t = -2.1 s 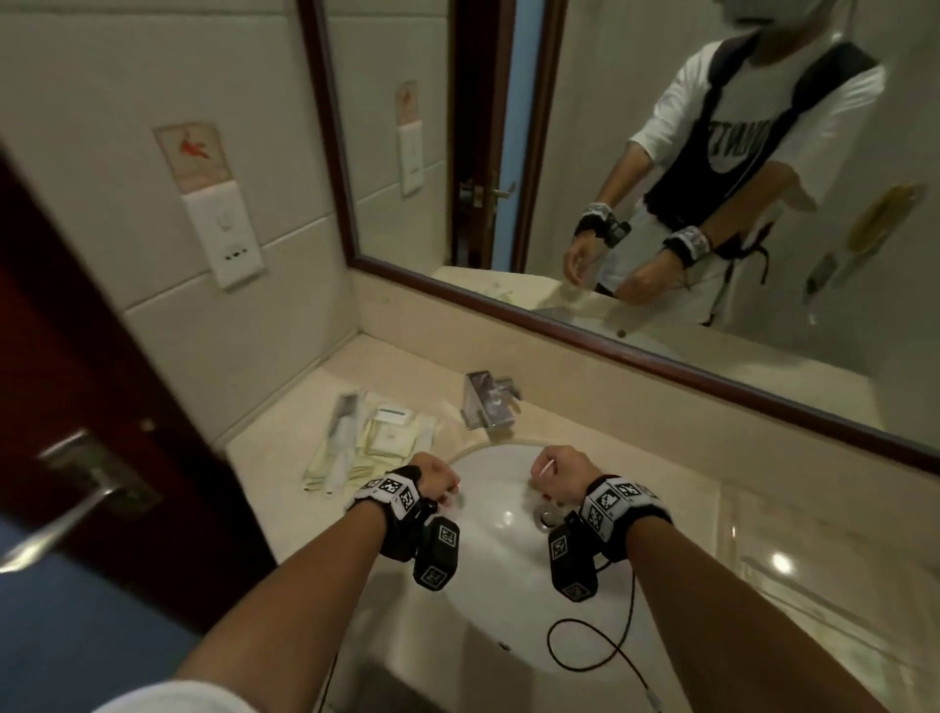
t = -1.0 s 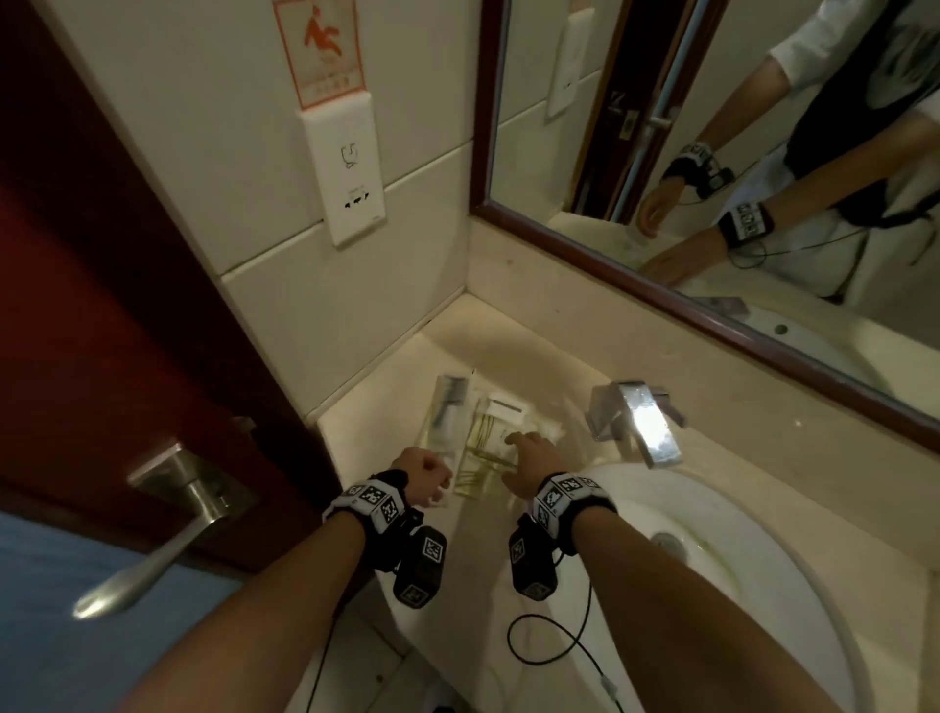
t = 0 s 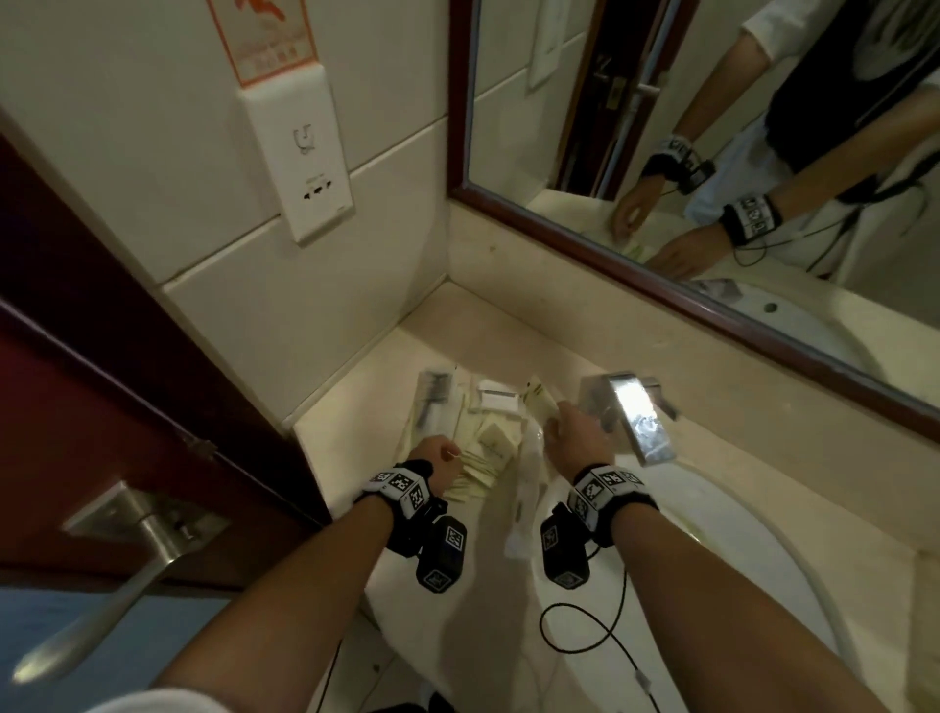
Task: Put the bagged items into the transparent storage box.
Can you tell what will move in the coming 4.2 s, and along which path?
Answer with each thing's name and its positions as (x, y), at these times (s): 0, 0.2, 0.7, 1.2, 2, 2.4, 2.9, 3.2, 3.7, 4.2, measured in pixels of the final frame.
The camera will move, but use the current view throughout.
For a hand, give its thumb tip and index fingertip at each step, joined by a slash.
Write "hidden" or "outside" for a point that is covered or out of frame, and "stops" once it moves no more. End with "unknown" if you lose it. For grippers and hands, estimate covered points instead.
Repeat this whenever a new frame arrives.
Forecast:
small cream sachet with gold stripes: (539, 403) (556, 409) (566, 425) (582, 450) (931, 679) outside outside outside outside outside
small cream sachet with gold stripes: (495, 444) (492, 443) (493, 442) (496, 424) (800, 559) outside outside outside outside outside
left hand: (456, 462)/(460, 458) (485, 459)/(466, 445) (484, 461)/(474, 458) (491, 448)/(470, 438) (778, 579)/(760, 568) outside/(904, 673) outside outside outside outside
right hand: (551, 417)/(553, 419) (568, 427)/(569, 427) (573, 448)/(581, 444) (597, 450)/(600, 418) outside outside outside outside outside outside

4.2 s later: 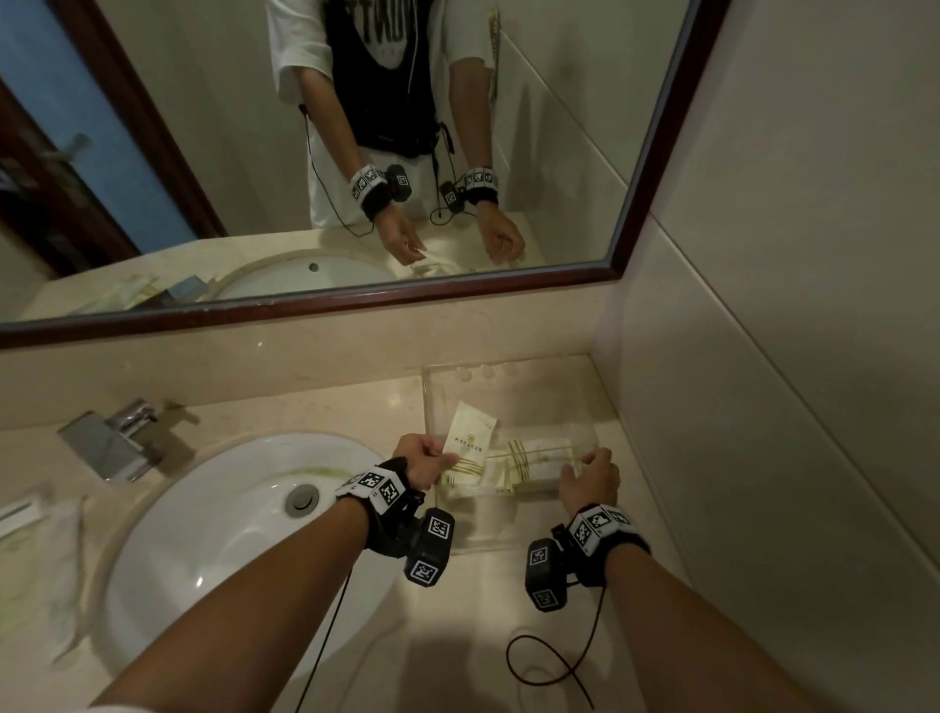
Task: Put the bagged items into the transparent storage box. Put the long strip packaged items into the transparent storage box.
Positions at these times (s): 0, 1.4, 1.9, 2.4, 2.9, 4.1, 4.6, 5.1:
small cream sachet with gold stripes: (470, 440) (549, 468) (548, 461) (546, 461) (546, 461) hidden hidden hidden
left hand: (454, 458)/(449, 462) (534, 477)/(529, 486) (519, 479)/(518, 471) (542, 494)/(543, 501) (541, 489)/(542, 492) (378, 457)/(389, 464) (182, 463)/(183, 473) outside
right hand: (570, 467)/(585, 463) (611, 464)/(619, 460) (588, 459)/(590, 464) (571, 469)/(572, 480) (575, 469)/(576, 478) (456, 430)/(458, 443) (273, 422)/(279, 422) (94, 486)/(113, 480)

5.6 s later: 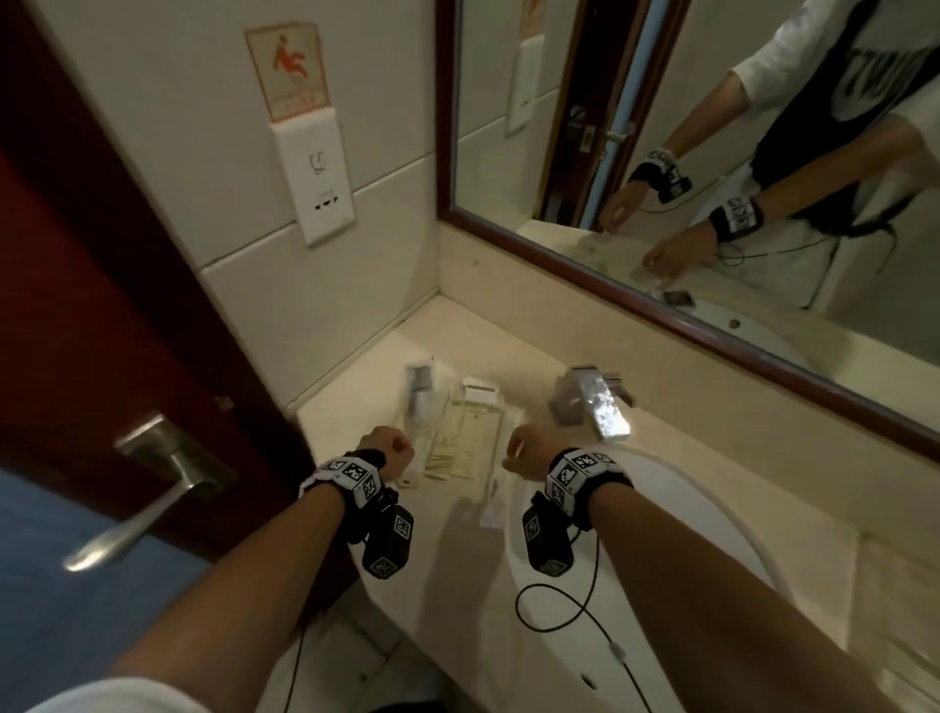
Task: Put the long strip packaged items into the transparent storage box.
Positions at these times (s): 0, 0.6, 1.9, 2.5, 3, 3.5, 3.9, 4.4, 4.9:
long cream packet with gold stripes: (473, 441) (473, 441) (485, 408) (512, 423) (525, 435) (584, 437) (762, 547) outside outside
long cream packet with gold stripes: (446, 438) (446, 438) (446, 438) (468, 421) (461, 430) (492, 432) (627, 497) (807, 635) outside
left hand: (412, 451)/(409, 460) (432, 447)/(433, 446) (461, 445)/(465, 449) (468, 450)/(446, 434) (462, 462)/(444, 460) (483, 461)/(466, 459) (613, 533)/(602, 511) (764, 664)/(766, 649) outside
right hand: (504, 460)/(513, 456) (467, 448)/(479, 435) (452, 424)/(476, 448) (508, 425)/(524, 432) (523, 430)/(537, 440) (583, 451)/(588, 442) (769, 566)/(781, 566) outside outside

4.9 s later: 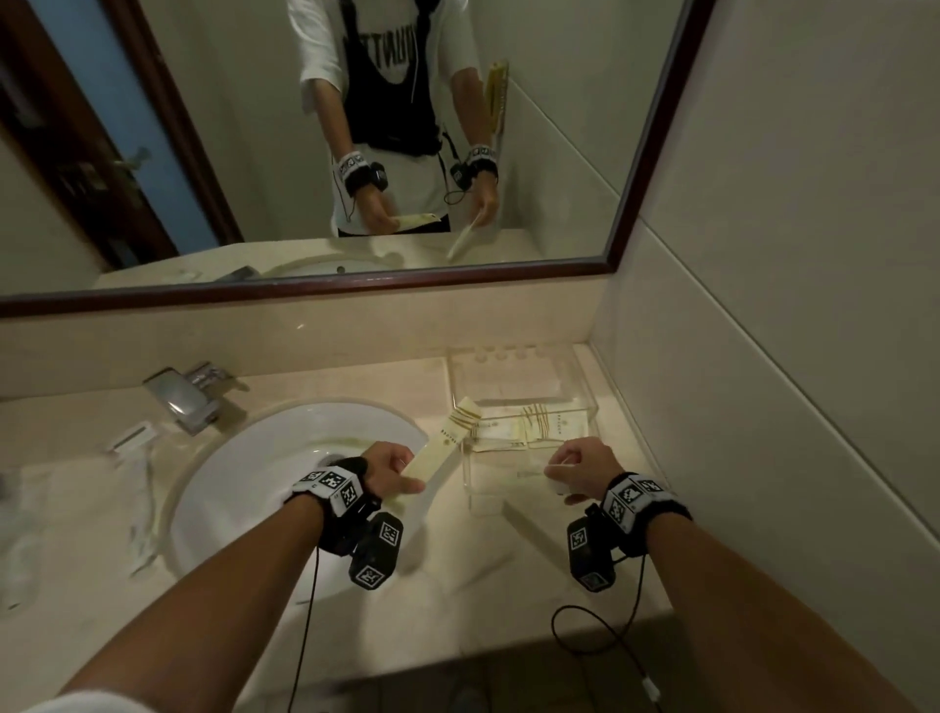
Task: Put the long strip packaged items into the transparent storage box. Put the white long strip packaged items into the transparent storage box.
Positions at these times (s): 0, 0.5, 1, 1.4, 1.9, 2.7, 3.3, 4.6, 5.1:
long cream packet with gold stripes: (436, 451) (435, 457) (427, 458) (433, 455) (477, 449) (503, 445) (524, 473) (510, 464) (510, 464)
left hand: (417, 490)/(410, 479) (419, 488)/(414, 478) (416, 486)/(413, 475) (424, 475)/(419, 469) (457, 463)/(459, 457) (489, 447)/(490, 449) (519, 471)/(530, 477) (497, 451)/(505, 454) (399, 437)/(408, 439)
right hand: (545, 470)/(553, 471) (539, 463)/(544, 453) (546, 458)/(555, 448) (550, 457)/(571, 451) (589, 443)/(583, 446) (615, 448)/(612, 444) (604, 439)/(603, 435) (582, 428)/(580, 428) (476, 404)/(474, 402)

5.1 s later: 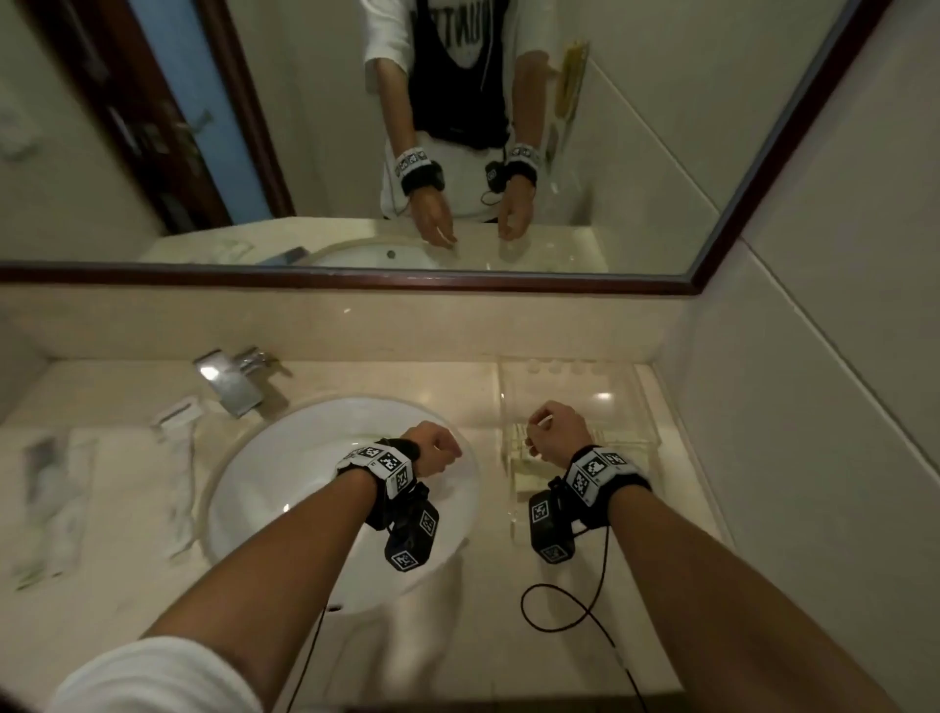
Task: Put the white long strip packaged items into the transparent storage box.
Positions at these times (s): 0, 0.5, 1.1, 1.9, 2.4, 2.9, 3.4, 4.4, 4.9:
long cream packet with gold stripes: (36, 533) (36, 533) (36, 533) (36, 533) (36, 533) (36, 533) (36, 533) (36, 510) (103, 451)
long white packet: (62, 517) (62, 517) (62, 517) (62, 517) (62, 517) (68, 503) (107, 446) (123, 419) (178, 380)
left hand: (446, 455)/(455, 457) (258, 466)/(266, 472) (26, 540)/(49, 534) (25, 561)/(24, 552) (34, 544)/(33, 542) (52, 539)/(63, 534) (50, 543)/(39, 548) (65, 533)/(25, 547) (114, 480)/(107, 479)
right hand: (532, 429)/(530, 427) (349, 421)/(345, 424) (156, 472)/(156, 466) (71, 522)/(97, 504) (50, 520)/(89, 499) (55, 533)/(85, 524) (102, 480)/(125, 495) (136, 448)/(145, 426) (203, 411)/(203, 414)

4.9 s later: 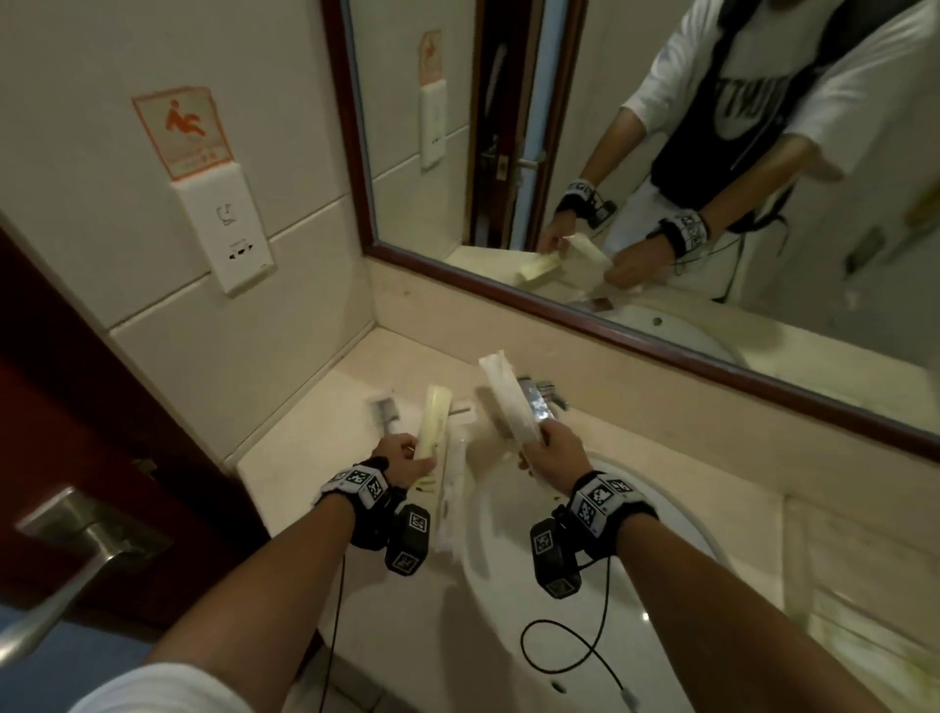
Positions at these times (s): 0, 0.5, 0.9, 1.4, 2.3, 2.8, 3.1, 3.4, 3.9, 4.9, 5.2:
long cream packet with gold stripes: (432, 437) (617, 498) (788, 599) outside outside outside outside outside outside outside outside
long white packet: (511, 401) (729, 484) outside outside outside outside outside outside outside outside outside
left hand: (433, 465)/(425, 460) (568, 508)/(559, 488) (684, 578)/(678, 560) (859, 692)/(865, 682) outside outside/(888, 697) (874, 710)/(870, 687) (873, 709)/(869, 682) (855, 687)/(850, 677) (751, 612)/(760, 618) (757, 618)/(767, 625)
right hand: (527, 442)/(524, 442) (714, 526)/(705, 511) (873, 631)/(876, 625) outside outside outside outside outside outside outside outside

